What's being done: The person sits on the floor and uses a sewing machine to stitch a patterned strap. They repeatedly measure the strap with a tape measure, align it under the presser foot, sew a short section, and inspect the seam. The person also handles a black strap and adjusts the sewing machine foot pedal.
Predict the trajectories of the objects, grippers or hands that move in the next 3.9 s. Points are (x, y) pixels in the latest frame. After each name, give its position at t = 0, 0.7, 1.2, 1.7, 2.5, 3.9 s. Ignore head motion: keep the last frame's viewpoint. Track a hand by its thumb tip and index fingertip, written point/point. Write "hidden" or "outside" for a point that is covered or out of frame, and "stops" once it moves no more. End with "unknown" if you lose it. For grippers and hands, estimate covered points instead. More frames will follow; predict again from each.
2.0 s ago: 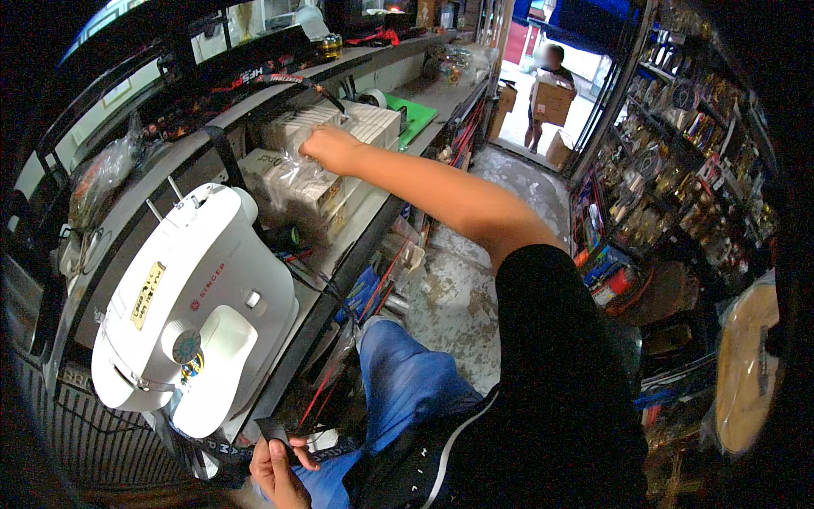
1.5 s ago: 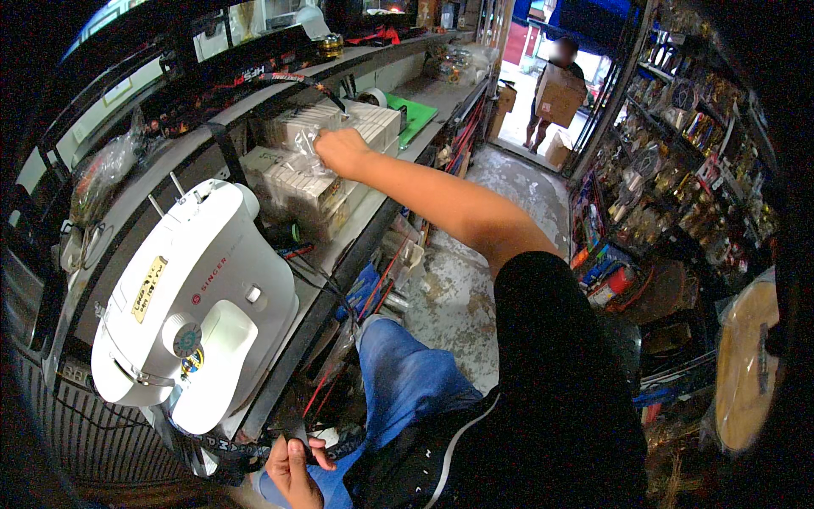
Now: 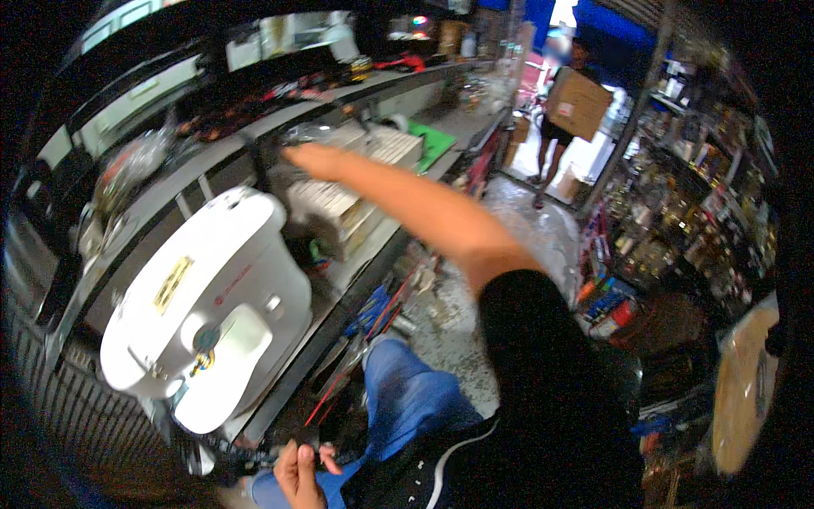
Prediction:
black patterned lanyard strap: (307, 439) (288, 433) (285, 426) (293, 412) (262, 373) (248, 390)
round gold medal: hidden hidden (352, 285) (388, 314) (321, 326) (277, 351)
clear plastic wrapper: (300, 137) (288, 175) hidden hidden hidden hidden
left hand: (305, 443)/(325, 451) (285, 438)/(306, 437) (284, 435)/(307, 439) (288, 420)/(312, 429) (258, 373)/(279, 396) (237, 401)/(259, 409)
right hand: (304, 168)/(291, 156) (294, 184)/(275, 178) (340, 272)/(321, 285) (395, 302)/(375, 299) (316, 321)/(296, 304) (272, 342)/(254, 333)

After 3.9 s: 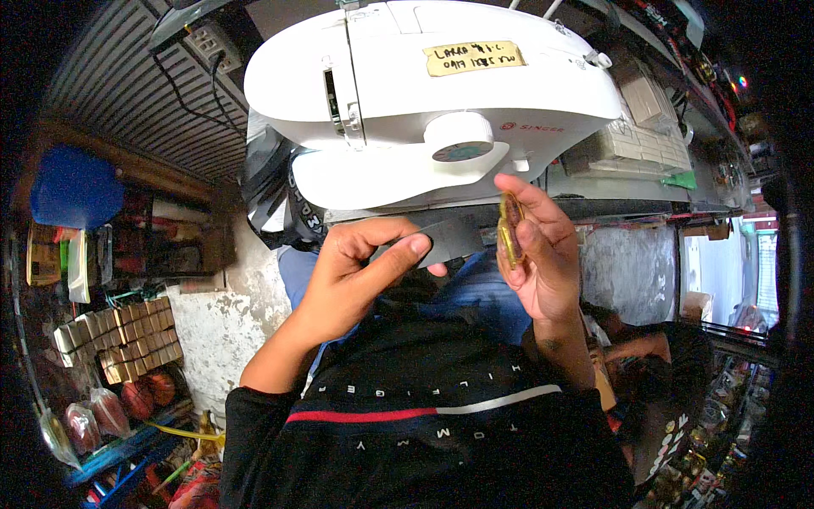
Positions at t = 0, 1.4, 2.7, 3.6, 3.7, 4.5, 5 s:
black patterned lanyard strap: (448, 239) (464, 265) (442, 261) (369, 203) (363, 184) (356, 158) (354, 160)
round gold medal: (510, 230) (456, 250) (496, 259) (406, 199) (396, 179) (385, 159) (382, 159)
left hand: (424, 240)/(436, 264) (437, 270)/(437, 280) (440, 279)/(431, 270) (359, 198)/(355, 203) (350, 179)/(347, 186) (346, 157)/(332, 142) (345, 155)/(335, 144)
right hand: (522, 224)/(497, 183) (480, 263)/(443, 210) (460, 267)/(473, 240) (377, 194)/(380, 192) (373, 182)/(374, 172) (385, 183)/(381, 154) (384, 182)/(379, 154)

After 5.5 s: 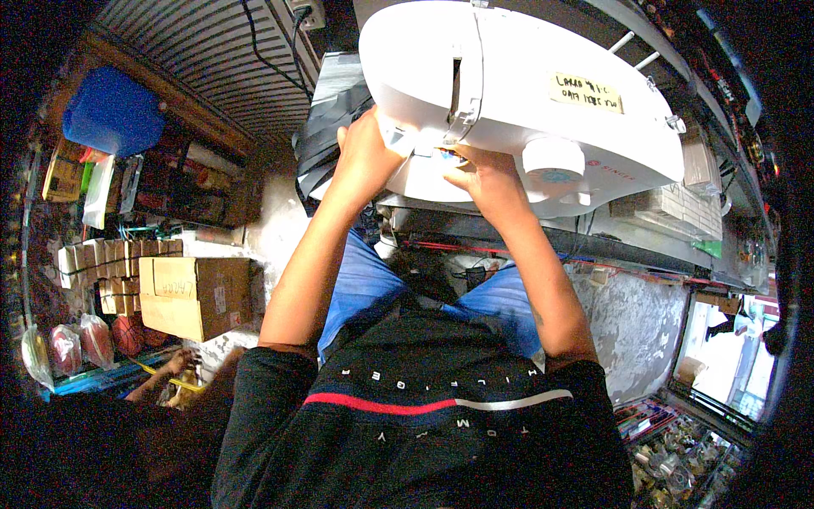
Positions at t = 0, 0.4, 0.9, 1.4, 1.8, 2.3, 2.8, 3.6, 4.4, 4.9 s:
black patterned lanyard strap: (422, 149) (425, 149) (425, 143) (431, 140) hidden hidden hidden hidden hidden (411, 77)
round gold medal: (452, 157) (458, 154) (467, 152) (469, 147) hidden hidden hidden hidden hidden hidden
red and blue thread snips: hidden hidden hidden hidden hidden (599, 191) (599, 191) (599, 191) (611, 243) (617, 289)
left hand: (419, 141)/(404, 122) (419, 138)/(403, 119) (418, 131)/(401, 118) (416, 128)/(405, 117) (411, 127)/(396, 123) (388, 118)/(380, 109) (385, 108)/(376, 87) (385, 79)/(376, 59) (420, 68)/(413, 65) (422, 90)/(424, 78)
right hand: (446, 177)/(451, 147) (447, 175)/(454, 141) (448, 169)/(463, 129) (450, 151)/(473, 118) (457, 139)/(483, 109) (438, 128)/(450, 114) (445, 111)/(450, 99) (434, 101)/(437, 97) (604, 205)/(608, 185) (627, 290)/(621, 290)

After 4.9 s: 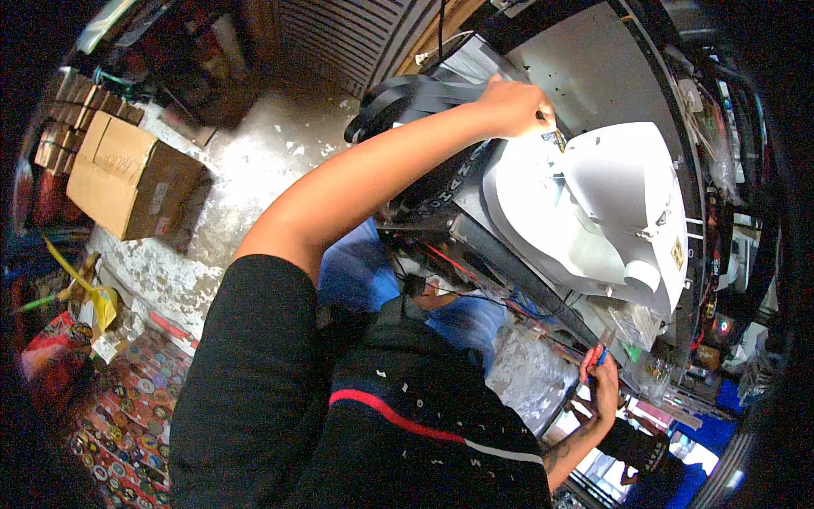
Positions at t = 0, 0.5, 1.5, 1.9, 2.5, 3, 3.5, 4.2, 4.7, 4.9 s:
black patterned lanyard strap: (543, 117) (548, 131) (545, 135) (546, 134) (547, 135) (546, 136) (524, 123) hidden hidden hidden
red and blue thread snips: (594, 361) (583, 221) hidden hidden hidden hidden (574, 250) (620, 356) (590, 300) (590, 300)
black power cord with plug: (500, 9) (500, 9) (500, 9) (500, 9) (500, 9) (500, 9) (500, 9) (497, 4) (320, 83) (336, 123)
left hand: (547, 136)/(549, 124) (540, 138)/(549, 135) (540, 135)/(548, 134) (541, 133)/(550, 131) (541, 135)/(551, 132) (541, 133)/(550, 132) (531, 139)/(536, 123) outside/(489, 3) (315, 27)/(320, 28) (221, 127)/(229, 116)
right hand: (593, 364)/(587, 361) (584, 227)/(591, 219) unknown

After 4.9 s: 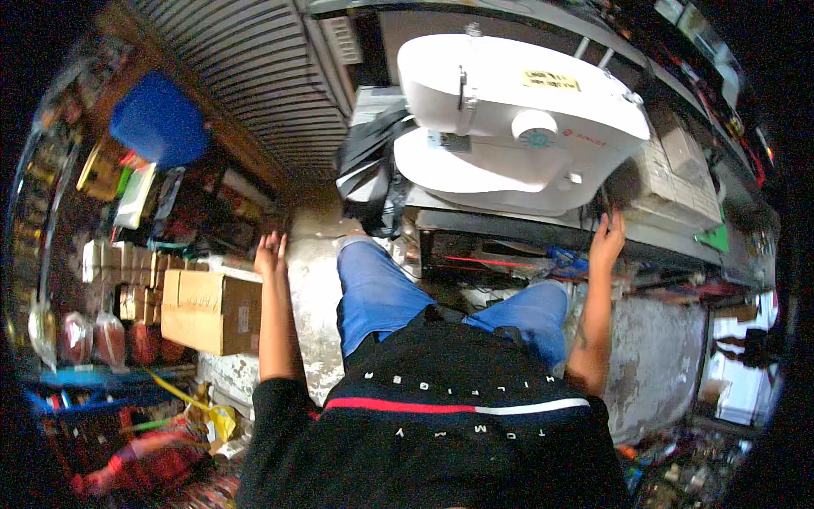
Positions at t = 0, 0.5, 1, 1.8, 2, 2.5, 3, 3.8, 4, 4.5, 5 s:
black power cord with plug: (321, 204) (386, 260) (418, 289) (436, 297) (447, 299) (517, 277) (714, 287) (690, 175) (693, 183) (583, 265) (697, 228)
black sewing machine foot pedal: hidden (501, 301) (501, 301) (523, 298) (511, 300) hidden hidden (558, 266) (563, 257) (567, 269) (569, 278)
left hand: (259, 244)/(263, 235) (375, 277)/(374, 272) (416, 314)/(413, 309) (438, 320)/(433, 316) (446, 310)/(442, 306) (530, 220)/(507, 254) (712, 311)/(685, 288) (703, 88)/(691, 133) (700, 86)/(690, 125) (641, 176)/(610, 179) (646, 303)/(651, 266)
right hand: (605, 216)/(611, 208) (556, 258)/(561, 255) (531, 300)/(519, 319) (665, 243)/(652, 223) (665, 227)/(657, 209) (693, 250)/(686, 238) (601, 307)/(615, 232) (581, 290)/(614, 279) (548, 289)/(585, 272) (564, 296)/(564, 297) (675, 256)/(676, 246)

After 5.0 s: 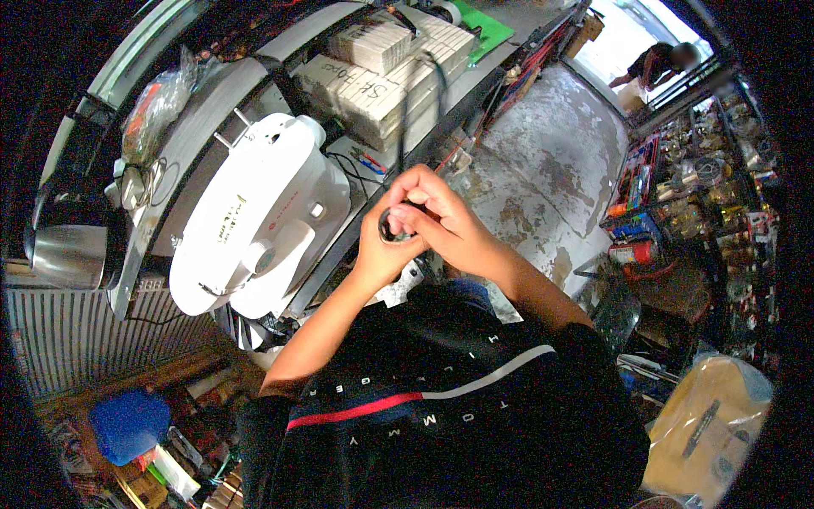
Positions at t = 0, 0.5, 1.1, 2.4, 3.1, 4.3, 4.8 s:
black power cord with plug: (404, 153) (386, 132) (334, 216) (380, 269) (353, 313) (293, 312) (311, 336)
black sewing machine foot pedal: (397, 233) (411, 229) (356, 294) (324, 339) (381, 320) hidden hidden
left hand: (433, 232)/(416, 198) (393, 198)/(393, 207) (352, 264)/(351, 264) (366, 303)/(352, 256) (361, 285)/(357, 290) (308, 283)/(311, 273) (326, 299)/(328, 287)
right hand: (398, 215)/(394, 204) (461, 207)/(487, 170) (459, 222)/(451, 239) (428, 266)/(428, 263) (228, 208)/(211, 184) (232, 221)/(239, 190) (338, 133)/(324, 131)

